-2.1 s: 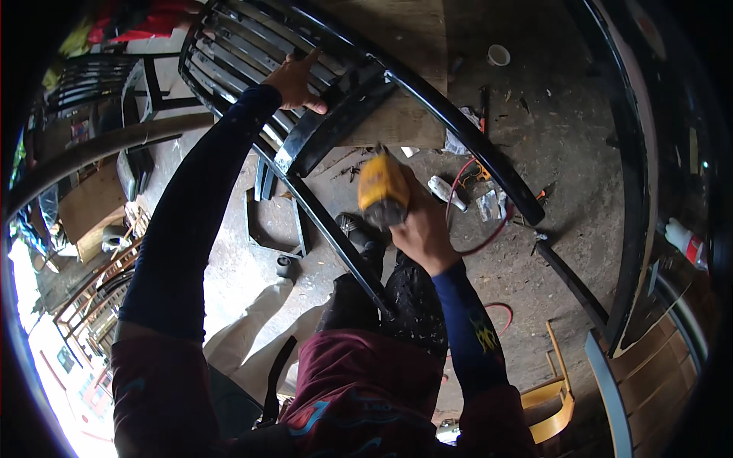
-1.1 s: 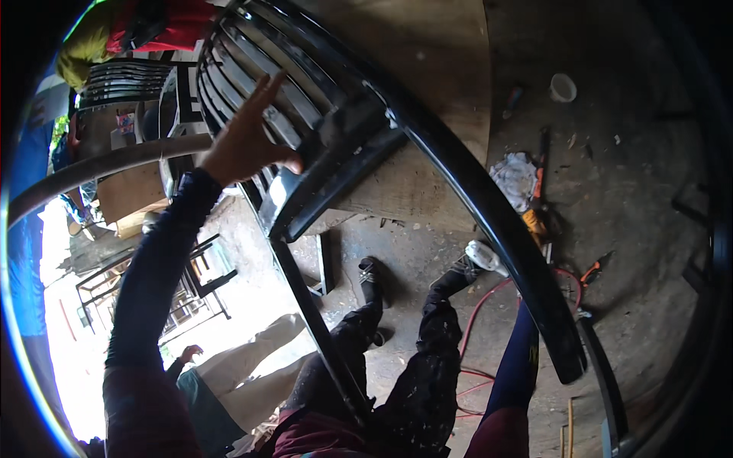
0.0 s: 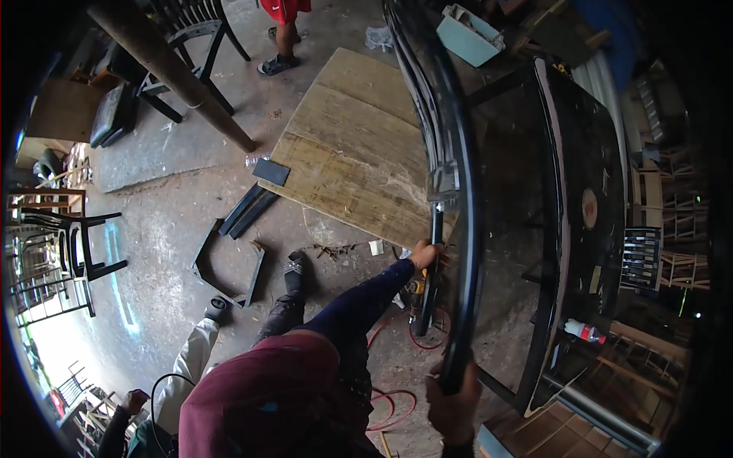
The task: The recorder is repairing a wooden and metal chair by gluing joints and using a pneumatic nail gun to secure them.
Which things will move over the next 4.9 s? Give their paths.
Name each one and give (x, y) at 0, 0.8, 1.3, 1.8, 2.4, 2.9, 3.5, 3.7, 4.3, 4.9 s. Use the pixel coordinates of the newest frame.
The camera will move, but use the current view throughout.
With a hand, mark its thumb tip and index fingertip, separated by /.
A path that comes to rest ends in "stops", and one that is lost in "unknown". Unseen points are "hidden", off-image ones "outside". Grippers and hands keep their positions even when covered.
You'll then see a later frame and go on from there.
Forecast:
black slatted chair back with rear legs: (444, 160) (378, 184) (383, 181) (387, 188) stops
white glue bottle: (389, 292) (389, 292) (389, 292) (389, 292) (389, 292) (389, 292) (385, 288) (384, 287) (534, 264) (503, 186)
left hand: (442, 252)/(445, 251) (321, 257)/(312, 254) (320, 243)/(313, 239) (322, 244)/(313, 244) (232, 325)/(230, 322) (257, 332)/(258, 324) (355, 318)/(359, 312) (350, 305)/(354, 297) (370, 284)/(371, 276) (375, 286)/(376, 280)
right hand: (432, 381)/(455, 351) (405, 281)/(428, 272) (399, 277)/(413, 274) (407, 280)/(425, 275) (434, 346)/(434, 344) (575, 341)/(582, 350) (382, 303)/(394, 288) (390, 292)/(393, 284) (535, 285)/(543, 267) (508, 202)/(516, 186)

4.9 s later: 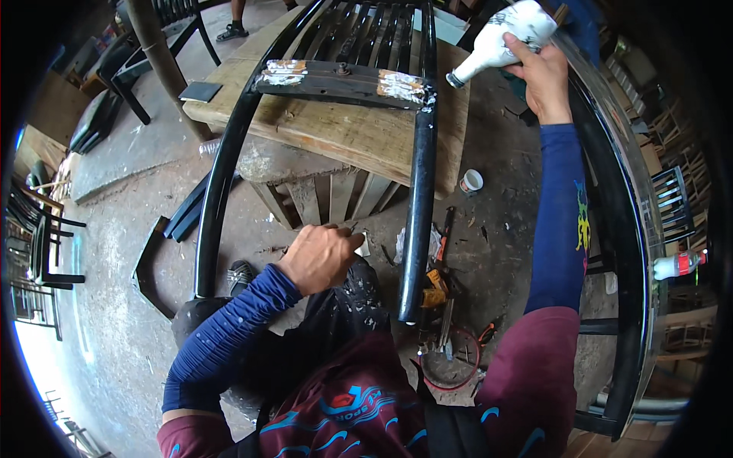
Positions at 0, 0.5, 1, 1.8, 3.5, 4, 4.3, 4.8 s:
white glue bottle: (506, 38) (475, 36) (482, 36) (476, 38) (484, 45) (483, 57) (490, 75) (500, 88)
left hand: (346, 257)/(347, 244) (335, 258)/(338, 244) (332, 260)/(335, 251) (327, 260)/(329, 252) (329, 264)/(327, 258) (316, 264)/(317, 257) (309, 240)/(318, 232) (246, 165)/(237, 159)
right hand: (521, 34)/(521, 28) (477, 26)/(478, 22) (482, 30)/(487, 28) (475, 30)/(482, 27) (481, 42)/(487, 35) (474, 62)/(486, 54) (477, 79)/(494, 65) (513, 84)/(506, 80)

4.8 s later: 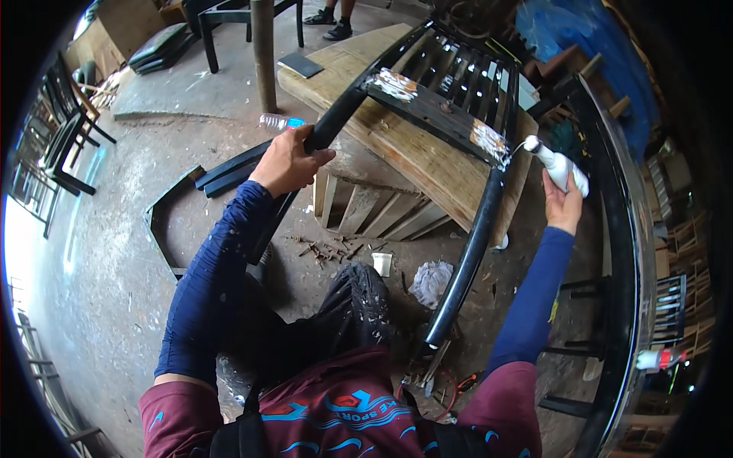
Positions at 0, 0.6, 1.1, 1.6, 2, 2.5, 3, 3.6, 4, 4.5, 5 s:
black slatted chair back with rear legs: (444, 105) (472, 129) stops
white glue bottle: (559, 167) (478, 57) (461, 43) (458, 40) (457, 39) (453, 37) (448, 35) (464, 45) (459, 46) (457, 45) (454, 42)
left hand: (334, 153)/(321, 143) (388, 207)/(369, 192) stops
right hand: (572, 169)/(566, 162) (493, 55)/(498, 52) (469, 40)/(476, 39) (464, 37)/(474, 34) (463, 36)/(473, 34) (458, 35)/(468, 32) (448, 31)/(460, 25) (470, 40)/(480, 36) (465, 41)/(476, 39) (461, 42)/(473, 36) (455, 40)/(470, 34)

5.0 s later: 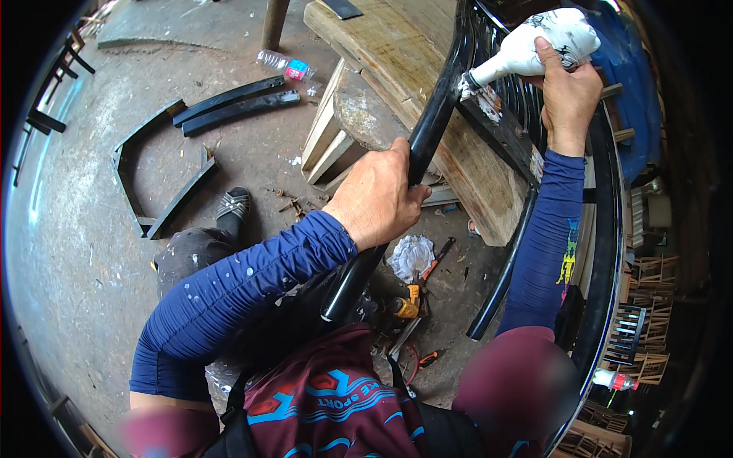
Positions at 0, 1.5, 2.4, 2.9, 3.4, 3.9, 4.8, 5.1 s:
black slatted chair back with rear legs: (504, 126) (523, 111) (479, 107) (479, 107) (479, 107) (479, 107) (500, 131) (501, 133)
white glue bottle: (541, 46) (619, 145) (436, 333) (449, 339) stops
left hand: (422, 190)/(403, 169) (475, 165)/(469, 169) (289, 109)/(296, 101) unknown
right hand: (537, 42)/(548, 40) (624, 155)/(615, 137) (445, 335)/(442, 332) (475, 325)/(478, 325) (589, 364)/(600, 338) (532, 300)/(531, 288) (476, 307)/(478, 301) (476, 310)/(478, 301)

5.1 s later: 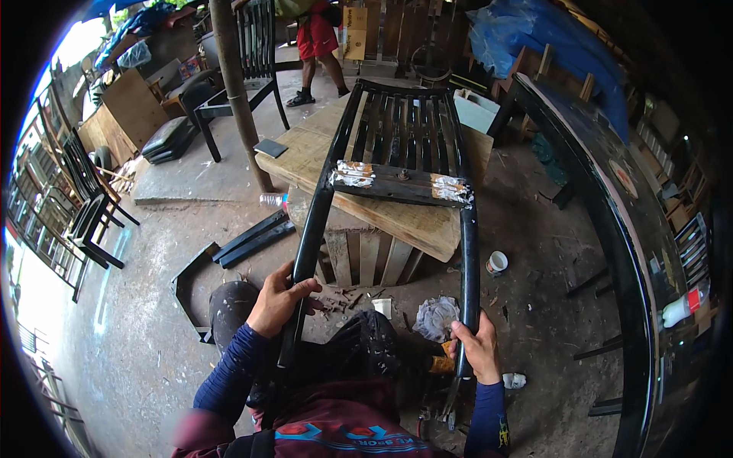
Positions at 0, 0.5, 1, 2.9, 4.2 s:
black U-shaped seat frame: (195, 290) (195, 290) (195, 290) (313, 71) (431, 52)
left hand: (315, 279)/(313, 271) (183, 261)/(173, 244) (179, 364)/(182, 366) unknown
right hand: (455, 323)/(461, 316) (496, 304)/(517, 292) (400, 292)/(397, 290) (457, 61)/(472, 46) (496, 147)/(504, 141)

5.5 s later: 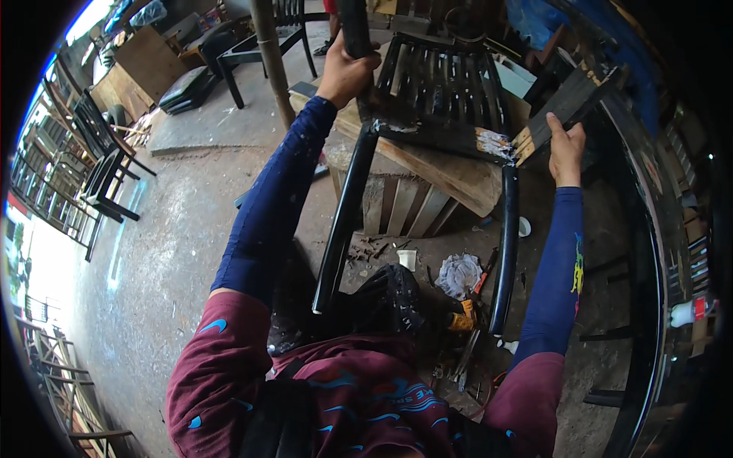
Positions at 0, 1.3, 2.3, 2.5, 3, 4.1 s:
black U-shaped seat frame: (470, 52) outside (463, 62) (458, 66) (454, 77) (466, 97)
right hand: (549, 113)/(556, 115) (580, 84)/(589, 80) (566, 112)/(556, 105) (556, 106)/(547, 97) (550, 101)/(544, 92) (561, 102)/(557, 86)

